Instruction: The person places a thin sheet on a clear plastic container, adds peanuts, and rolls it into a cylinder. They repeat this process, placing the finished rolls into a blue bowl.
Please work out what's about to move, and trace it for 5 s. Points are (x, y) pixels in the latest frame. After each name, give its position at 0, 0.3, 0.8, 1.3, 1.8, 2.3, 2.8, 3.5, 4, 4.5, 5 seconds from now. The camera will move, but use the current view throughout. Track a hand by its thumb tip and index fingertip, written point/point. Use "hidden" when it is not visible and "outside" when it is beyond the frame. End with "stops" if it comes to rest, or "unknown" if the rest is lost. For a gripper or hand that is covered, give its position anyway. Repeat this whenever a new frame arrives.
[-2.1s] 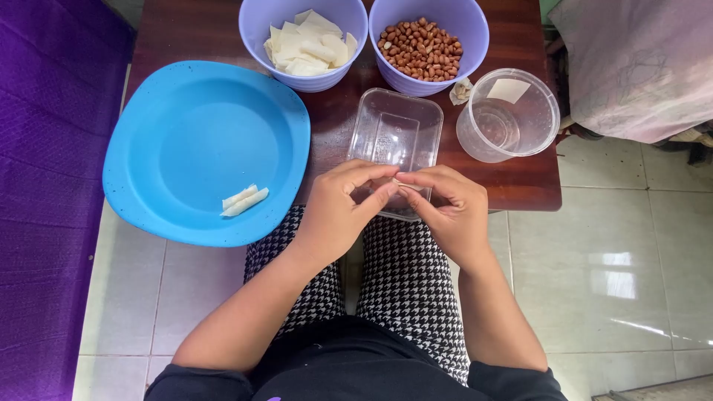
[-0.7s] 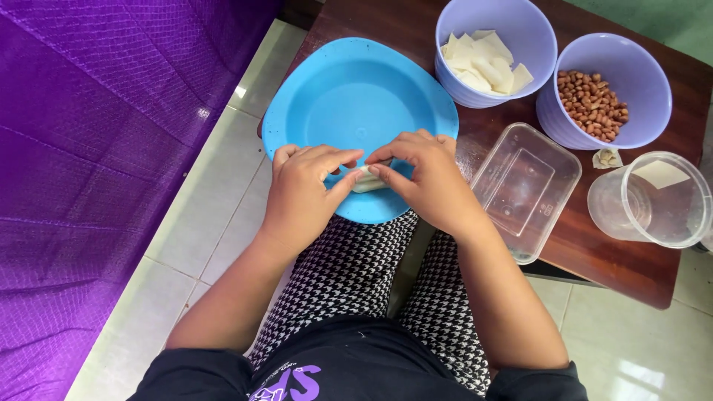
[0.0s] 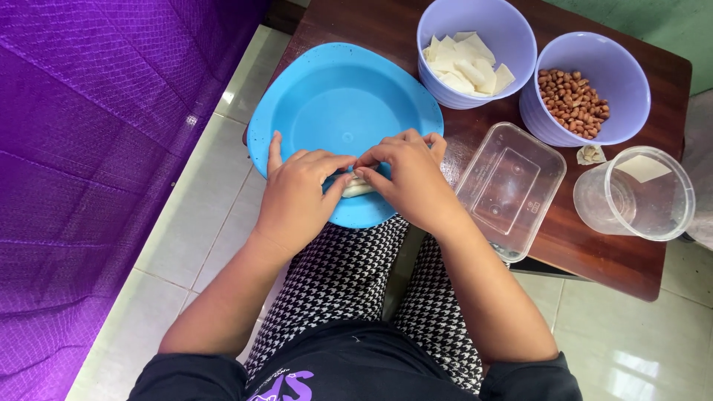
thin white wrapper sheet: hidden hidden hidden hidden hidden hidden hidden hidden (529, 80) (526, 199) (535, 209)
left hand: (347, 176)/(353, 162) (350, 173)/(347, 173) (348, 174)/(350, 176) (347, 175)/(348, 174) (347, 175)/(348, 176) (347, 172)/(347, 171) (392, 167)/(397, 156) (453, 57)/(446, 73) (538, 92)/(526, 92) (509, 196)/(524, 191) (518, 212)/(526, 202)
right hand: (361, 173)/(360, 173) (361, 176)/(360, 173) (361, 172)/(360, 172) (361, 174)/(360, 173) (361, 173)/(360, 171) (367, 171)/(365, 163) (451, 164)/(450, 154) (493, 67)/(490, 81) (535, 81)/(544, 78) (533, 208)/(555, 166) (547, 211)/(563, 176)

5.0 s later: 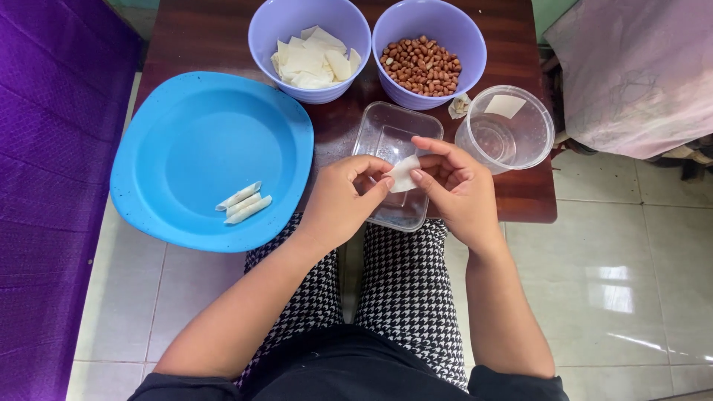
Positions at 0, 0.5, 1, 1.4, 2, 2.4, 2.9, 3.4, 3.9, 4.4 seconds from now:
thin white wrapper sheet: (403, 174) (392, 174) (392, 168) (388, 169) (396, 171) (396, 168) (390, 164) (392, 171) (392, 178) hidden
left hand: (390, 181)/(395, 170) (380, 184)/(386, 160) (395, 199)/(384, 149) (389, 196)/(382, 170) (388, 177)/(390, 160) (392, 187)/(388, 159) (405, 215)/(373, 152) (408, 215)/(376, 157) (393, 205)/(387, 169) (400, 196)/(402, 161)
right hand: (412, 172)/(416, 136) (399, 167)/(395, 135) (394, 182)/(400, 165) (416, 181)/(405, 165) (418, 191)/(408, 171) (414, 184)/(406, 160) (394, 179)/(395, 165) (411, 178)/(399, 165) (399, 180)/(400, 170) (416, 178)/(418, 165)

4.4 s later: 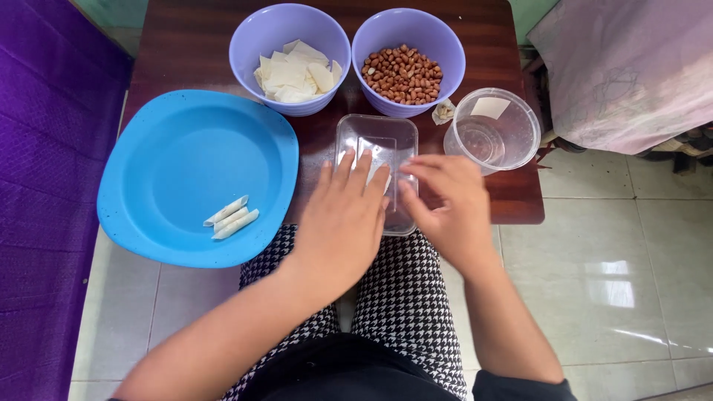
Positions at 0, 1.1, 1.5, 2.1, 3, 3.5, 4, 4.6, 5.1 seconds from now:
left hand: (384, 203)/(385, 168) (388, 63)/(398, 74) (387, 60)/(395, 72) (389, 6)/(395, 13) (366, 197)/(369, 188) (359, 196)/(368, 174) (360, 194)/(366, 181) stops
right hand: (399, 184)/(400, 171) (443, 63)/(432, 81) (432, 74)/(434, 81) (411, 87)/(415, 90) (375, 197)/(375, 190) (371, 195)/(369, 189) (370, 195)/(368, 190) (367, 191)/(368, 186) (372, 195)/(368, 178)

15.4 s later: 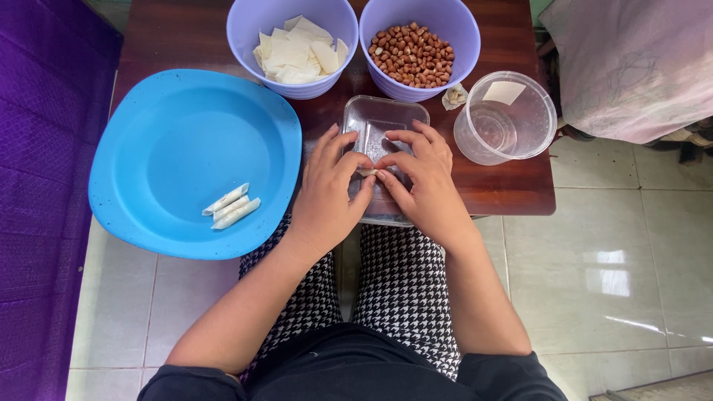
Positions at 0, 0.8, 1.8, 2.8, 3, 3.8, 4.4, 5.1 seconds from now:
thin white wrapper sheet: (371, 172) (370, 169) (373, 169) (377, 175) (375, 177) (380, 169) (296, 215) (195, 197)
left hand: (372, 179)/(368, 169) (372, 173)/(367, 167) (372, 174)/(368, 167) (379, 177)/(369, 176) (382, 179)/(371, 179) (386, 175)/(386, 155) (301, 225)/(300, 208) (196, 200)/(198, 192)
right hand: (378, 173)/(376, 169) (380, 175)/(378, 166) (378, 174)/(379, 165) (377, 183)/(377, 168) (379, 183)/(379, 172) (387, 176)/(387, 166) (304, 216)/(303, 204) (199, 196)/(194, 192)

